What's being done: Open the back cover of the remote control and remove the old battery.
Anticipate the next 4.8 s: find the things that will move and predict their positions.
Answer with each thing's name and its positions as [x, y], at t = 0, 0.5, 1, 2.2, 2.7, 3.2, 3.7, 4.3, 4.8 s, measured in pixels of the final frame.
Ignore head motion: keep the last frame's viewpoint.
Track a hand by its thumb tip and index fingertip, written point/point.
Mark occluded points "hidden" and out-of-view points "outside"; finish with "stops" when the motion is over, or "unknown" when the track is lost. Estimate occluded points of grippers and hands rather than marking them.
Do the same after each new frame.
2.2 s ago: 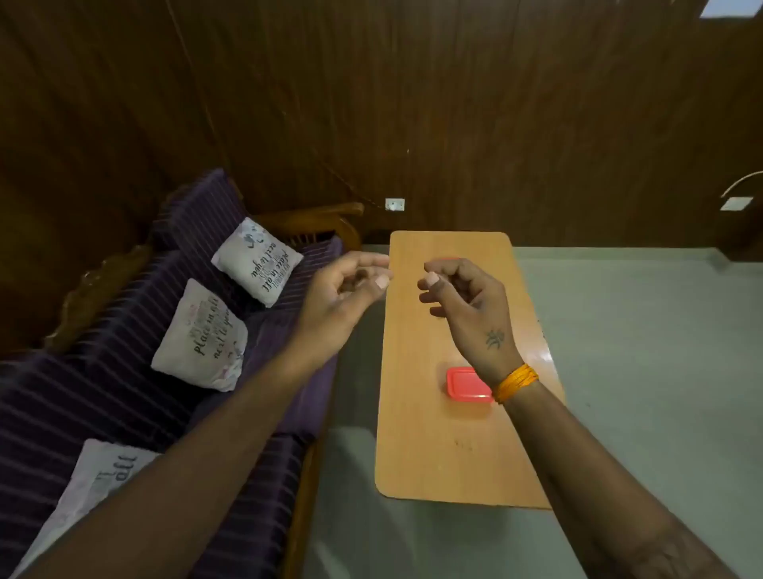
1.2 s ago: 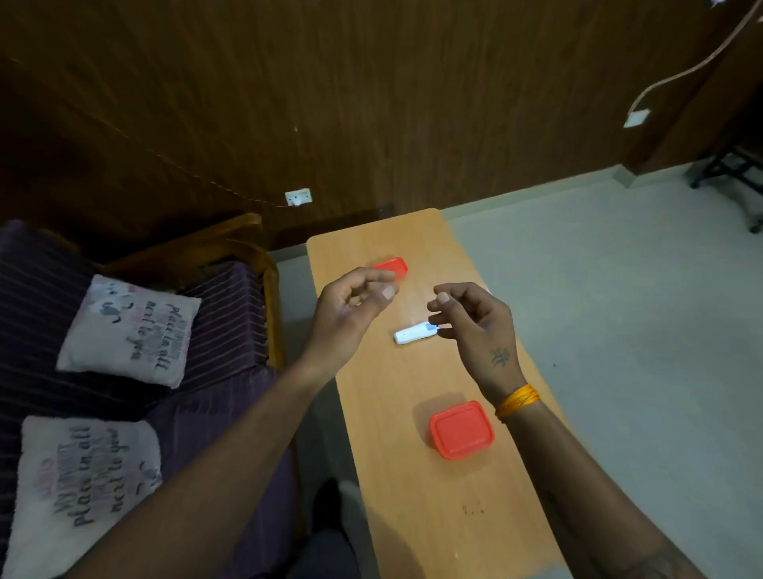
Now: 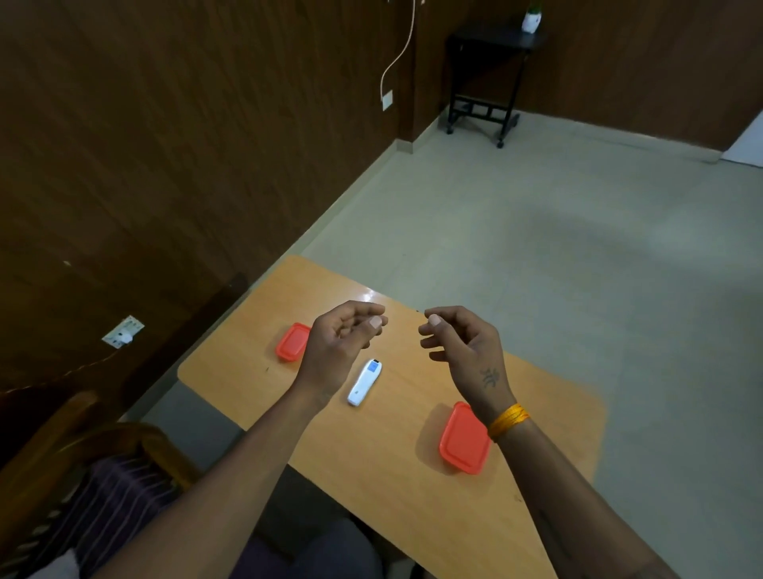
white remote control: [365, 382] [365, 382] [365, 382] [364, 382] [358, 395] [354, 419] [352, 418] [348, 405] [349, 411]
white battery cover: [358, 395] [358, 395] [358, 395] [353, 397] [345, 412] [336, 442] [334, 444] [331, 431] [350, 431]
left hand: [372, 317]/[381, 308] [359, 281]/[370, 280] [352, 326]/[361, 323] [345, 390]/[352, 373] [346, 394]/[350, 398] [341, 423]/[346, 426] [342, 422]/[345, 423] [339, 410]/[341, 412] [341, 414]/[341, 415]
right hand: [438, 317]/[428, 318] [403, 297]/[396, 297] [380, 340]/[376, 338] [356, 394]/[364, 387] [348, 406]/[360, 400] [346, 427]/[344, 430] [343, 425]/[341, 428] [328, 426]/[348, 421] [351, 425]/[363, 427]

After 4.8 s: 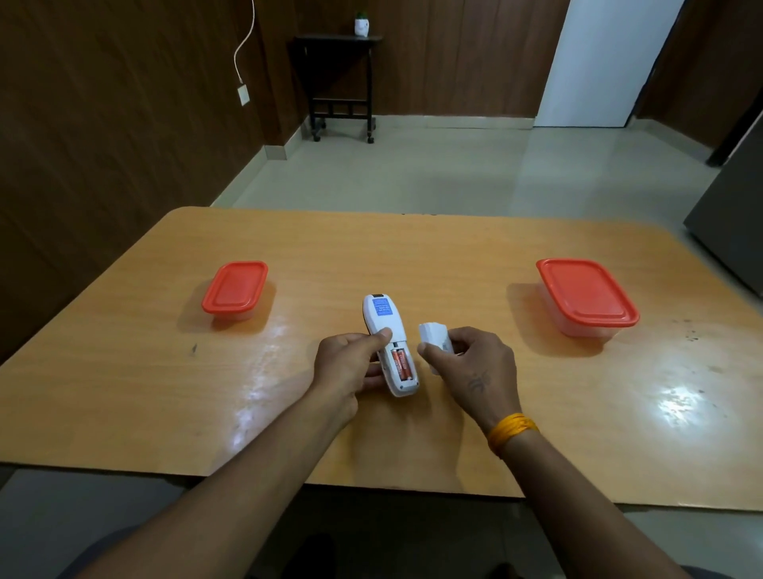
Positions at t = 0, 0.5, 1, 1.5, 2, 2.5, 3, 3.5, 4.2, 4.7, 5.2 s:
white remote control: [391, 345] [390, 351] [383, 366] [384, 370] [385, 372] [387, 372] [388, 374] [382, 374] stops
white battery cover: [435, 339] [451, 352] stops
red battery: [398, 365] [395, 370] [387, 380] [384, 386] [384, 386] [387, 388] hidden hidden hidden hidden hidden
red battery: [405, 364] [402, 369] [394, 378] [392, 385] [391, 385] [394, 387] [394, 390] hidden hidden hidden [392, 380]
left hand: [391, 335]/[389, 346] [388, 338]/[386, 348] [376, 365]/[373, 362] [379, 370]/[369, 366] [370, 370]/[381, 361] [377, 373]/[381, 371] [392, 372]/[384, 365] [376, 377]/[380, 375] [364, 383]/[359, 392] [367, 382]/[382, 374] [365, 380]/[380, 368]
right hand: [423, 343]/[440, 344] [433, 346]/[461, 351] [398, 364]/[394, 371] [406, 368]/[400, 368] [400, 366]/[400, 350] [401, 368]/[400, 352] [402, 367]/[401, 352] [393, 380]/[393, 376] [386, 396]/[389, 386] [384, 399]/[386, 398] [391, 383]/[394, 380]

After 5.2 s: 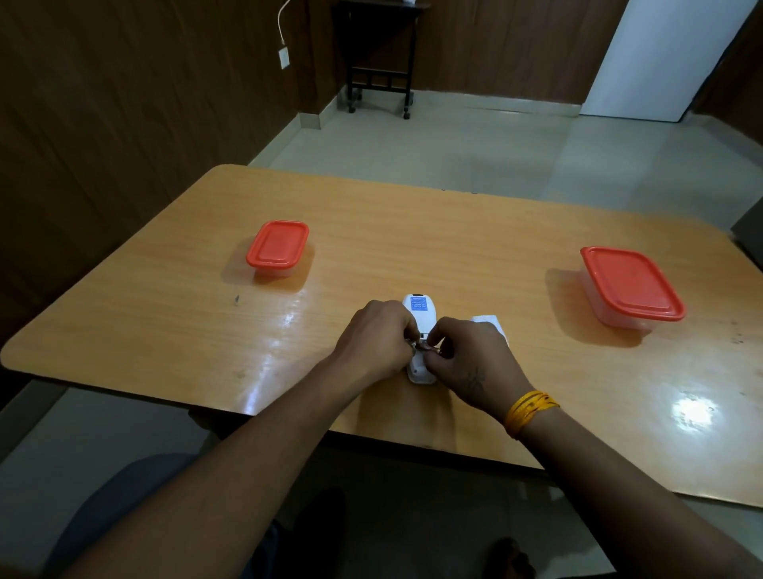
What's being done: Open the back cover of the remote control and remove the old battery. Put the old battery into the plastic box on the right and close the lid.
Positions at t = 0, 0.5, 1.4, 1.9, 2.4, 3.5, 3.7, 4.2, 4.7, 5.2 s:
white remote control: [421, 338] [442, 346] stops
red battery: [428, 347] [504, 336] [564, 375] [571, 386] stops
larger clear plastic box: [627, 306] [627, 306] [627, 306] [627, 306] [627, 306] [562, 283] [545, 292] [524, 293] [526, 285] [528, 284]
larger red lid: [632, 283] [632, 283] [632, 283] [632, 283] [632, 283] [573, 265] [555, 274] [546, 281] [550, 270] [572, 264]
left hand: [402, 344]/[416, 335] [457, 337]/[459, 328] [562, 368]/[553, 361] [553, 363]/[547, 351] [589, 320]/[578, 309] [574, 270]/[534, 245] [548, 283]/[521, 273] [558, 312]/[492, 254] [558, 315]/[503, 243] [565, 311]/[507, 240]
right hand: [428, 349]/[430, 347] [510, 335]/[513, 338] [564, 372]/[579, 390] [579, 373]/[587, 395] [629, 321]/[636, 316] [616, 308]/[624, 299] [614, 307]/[614, 295] [574, 299]/[563, 288] [580, 283]/[565, 293] [591, 291]/[592, 270]

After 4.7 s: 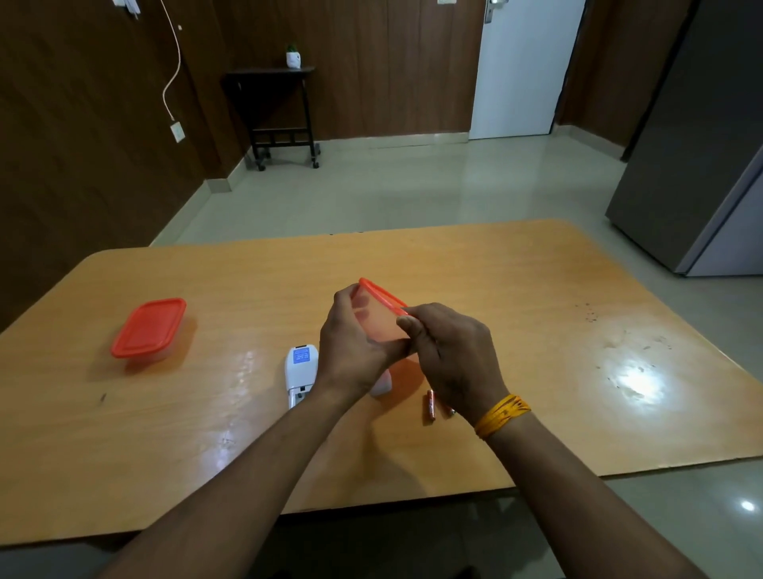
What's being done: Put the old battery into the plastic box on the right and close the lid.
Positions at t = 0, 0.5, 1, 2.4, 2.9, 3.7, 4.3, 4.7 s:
red battery: [430, 406] [430, 406] [430, 406] [430, 406] [429, 395] [431, 323] hidden hidden
red battery: [448, 409] [448, 409] [448, 409] [448, 409] [441, 396] [442, 317] hidden hidden
larger clear plastic box: [381, 318] [388, 316] [407, 321] [441, 326] stops
larger red lid: [391, 301] [408, 292] [491, 295] [527, 362] [537, 360] stops
left hand: [414, 339]/[356, 282] [417, 335]/[358, 279] [428, 342]/[366, 276] [435, 356]/[390, 295] [440, 398]/[426, 398] [430, 330]/[423, 333] [430, 320]/[422, 319] [503, 353]/[503, 354]
right hand: [411, 309]/[411, 319] [432, 312]/[431, 292] [520, 289]/[514, 306] [506, 330]/[511, 322] [443, 389]/[454, 392] [438, 316]/[455, 326] [448, 321]/[456, 325] [514, 326]/[515, 334]

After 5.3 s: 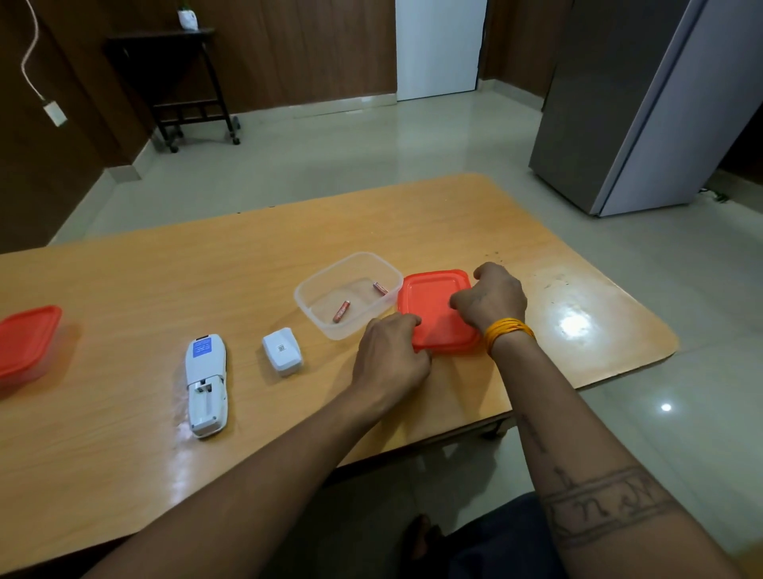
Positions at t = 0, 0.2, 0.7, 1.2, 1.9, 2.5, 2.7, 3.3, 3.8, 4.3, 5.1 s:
larger clear plastic box: [349, 295] [349, 295] [349, 295] [349, 295] [349, 295] [351, 310] [350, 304] [344, 291] [354, 300] [339, 305] [340, 324]
larger red lid: [438, 310] [438, 302] [372, 249] [329, 260] [345, 287] [348, 293] [347, 290] [338, 277] [350, 291] [335, 296] [337, 316]
left hand: [425, 346]/[415, 313] [422, 347]/[419, 316] [322, 236]/[338, 255] [300, 256]/[299, 256] [302, 278]/[313, 275] [316, 278]/[313, 292] [321, 263]/[309, 287] [320, 252]/[328, 292] [318, 248]/[327, 302] [292, 239]/[307, 281] [311, 243]/[318, 286]
right hand: [463, 295]/[476, 284] [464, 289]/[469, 277] [414, 256]/[403, 252] [398, 264]/[390, 246] [383, 285]/[406, 277] [382, 286]/[399, 278] [381, 284]/[396, 270] [365, 251]/[359, 291] [390, 243]/[368, 286] [370, 245]/[351, 292] [359, 242]/[364, 291]

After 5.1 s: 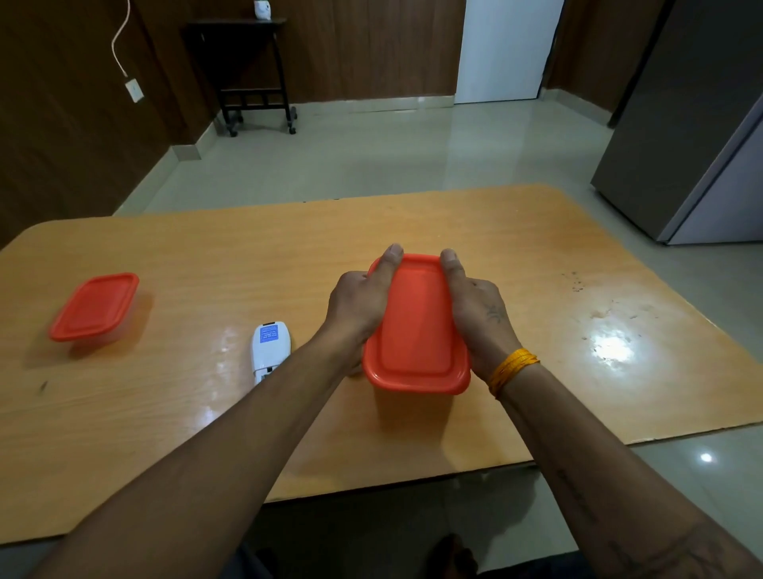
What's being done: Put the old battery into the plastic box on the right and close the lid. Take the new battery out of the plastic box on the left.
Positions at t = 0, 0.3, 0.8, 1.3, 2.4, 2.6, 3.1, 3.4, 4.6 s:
larger clear plastic box: [417, 331] [422, 296] [490, 265] [537, 216] [549, 198] [549, 198] [549, 198] [549, 198] hidden
larger red lid: [417, 322] [422, 286] [488, 246] [538, 204] [552, 182] [552, 182] [552, 182] [552, 182] hidden
left hand: [400, 243]/[395, 287] [385, 231]/[379, 274] [455, 258]/[448, 275] [515, 221]/[520, 220] [541, 186]/[534, 193] [529, 188]/[531, 197] [408, 232]/[429, 251] [254, 295]/[285, 312] [44, 339]/[65, 324]
right hand: [448, 247]/[444, 298] [471, 250]/[451, 285] [538, 246]/[524, 268] [569, 213]/[570, 214] [602, 192]/[604, 188] [585, 190]/[576, 195] [479, 244]/[464, 253] [344, 294]/[328, 305] [113, 300]/[138, 307]

